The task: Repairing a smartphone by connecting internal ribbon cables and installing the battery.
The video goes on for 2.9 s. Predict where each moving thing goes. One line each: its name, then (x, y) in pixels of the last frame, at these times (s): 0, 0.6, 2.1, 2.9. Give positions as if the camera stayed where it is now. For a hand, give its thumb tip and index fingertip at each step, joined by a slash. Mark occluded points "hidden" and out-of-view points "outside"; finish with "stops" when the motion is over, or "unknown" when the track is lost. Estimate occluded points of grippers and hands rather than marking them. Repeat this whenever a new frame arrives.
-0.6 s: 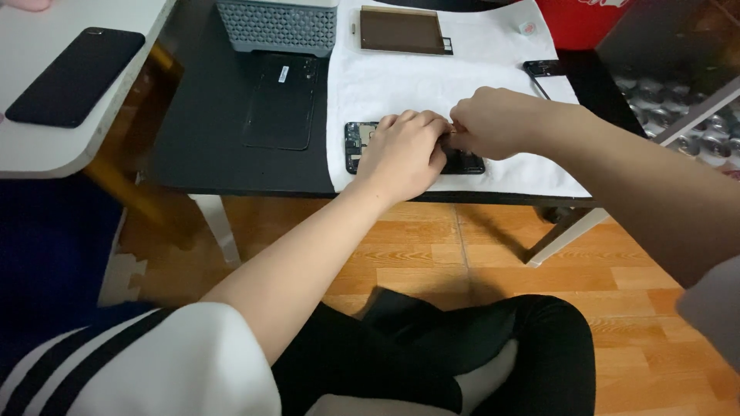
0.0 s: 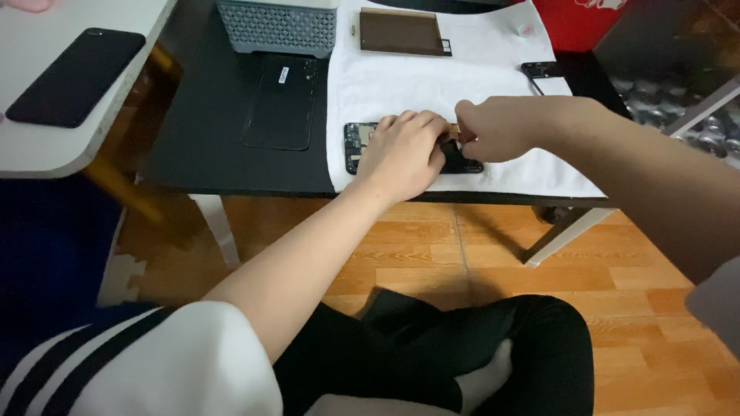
right hand: (464, 146)/(473, 134) (452, 136)/(472, 141) (474, 143)/(472, 139) (458, 141)/(471, 138)

